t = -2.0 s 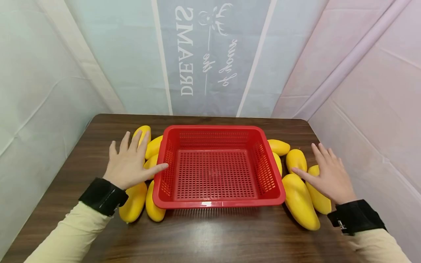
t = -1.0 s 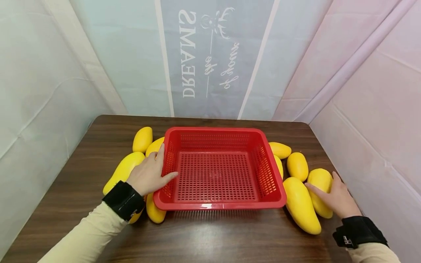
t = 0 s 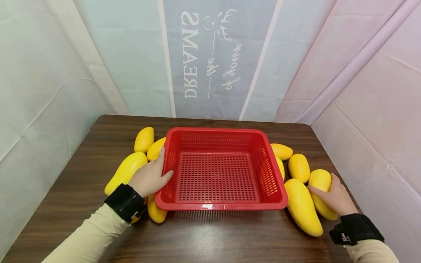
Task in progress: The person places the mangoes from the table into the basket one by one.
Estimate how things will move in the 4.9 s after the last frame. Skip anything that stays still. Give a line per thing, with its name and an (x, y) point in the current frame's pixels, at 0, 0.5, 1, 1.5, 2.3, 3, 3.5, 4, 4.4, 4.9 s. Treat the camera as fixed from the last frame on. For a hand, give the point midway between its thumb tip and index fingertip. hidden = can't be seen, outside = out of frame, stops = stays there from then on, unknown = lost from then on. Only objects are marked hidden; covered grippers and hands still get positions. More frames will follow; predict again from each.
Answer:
large yellow mango: (322, 193) (326, 188) (326, 175) (317, 164) (296, 154) (276, 148) (267, 144) (264, 138) (255, 136) (241, 135)
right hand: (330, 180) (333, 174) (334, 168) (325, 159) (305, 149) (283, 144) (274, 140) (269, 134) (260, 132) (246, 131)

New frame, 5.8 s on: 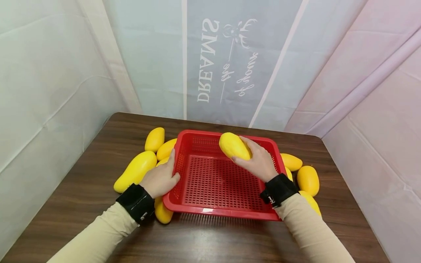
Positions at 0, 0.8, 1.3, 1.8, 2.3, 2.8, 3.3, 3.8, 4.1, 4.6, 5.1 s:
large yellow mango: (236, 149) (231, 150) (224, 150) (216, 151) (208, 153) (204, 154) (203, 154) (203, 157) (204, 158) (210, 158) (210, 158)
right hand: (240, 148) (235, 150) (227, 150) (218, 151) (210, 154) (206, 156) (205, 156) (205, 158) (206, 160) (213, 152) (263, 134)

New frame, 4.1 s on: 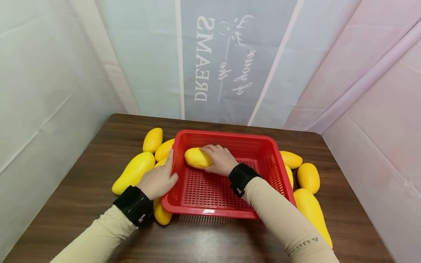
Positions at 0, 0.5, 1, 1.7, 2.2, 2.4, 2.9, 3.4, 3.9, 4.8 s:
small orange-yellow mango: (309, 178) (309, 178) (309, 178) (309, 178) (310, 177) (310, 177) (310, 177) (310, 176) (312, 171) (311, 151)
right hand: (204, 160) (212, 152) (262, 132) (302, 155) (311, 166) (311, 169) (311, 171) (312, 174) (316, 167) (315, 145)

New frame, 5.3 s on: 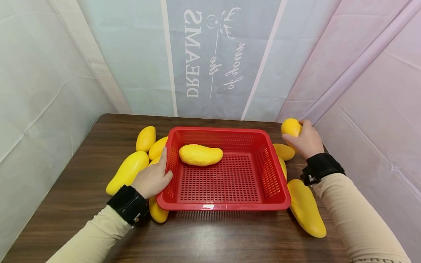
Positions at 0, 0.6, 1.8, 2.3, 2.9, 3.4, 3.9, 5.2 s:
small orange-yellow mango: (293, 131) (279, 123) (245, 136) (241, 143) (239, 148) (236, 150) (236, 151) (236, 154)
right hand: (297, 127) (283, 120) (248, 134) (244, 143) (241, 149) (239, 151) (239, 152) (238, 156)

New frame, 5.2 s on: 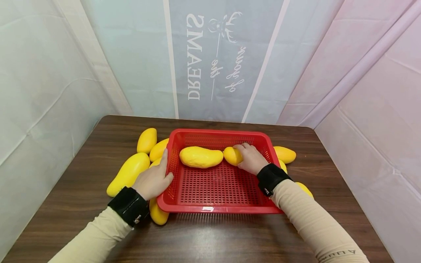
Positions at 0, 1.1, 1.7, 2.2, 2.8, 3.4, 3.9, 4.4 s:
right hand: (238, 158) (240, 153) (248, 143) (262, 137) (278, 138) (280, 148) stops

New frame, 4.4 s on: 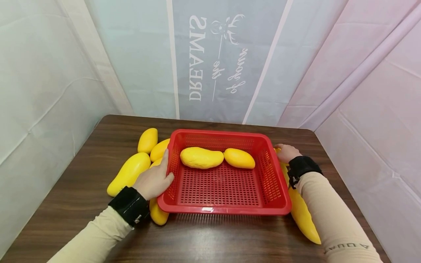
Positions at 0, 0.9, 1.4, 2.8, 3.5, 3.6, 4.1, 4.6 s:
small orange-yellow mango: (282, 155) (281, 155) (282, 150) (275, 128) (263, 124) (262, 123) (250, 127) (240, 137)
right hand: (278, 151) (283, 150) (284, 150) (279, 125) (268, 121) (266, 121) (253, 125) (241, 136)

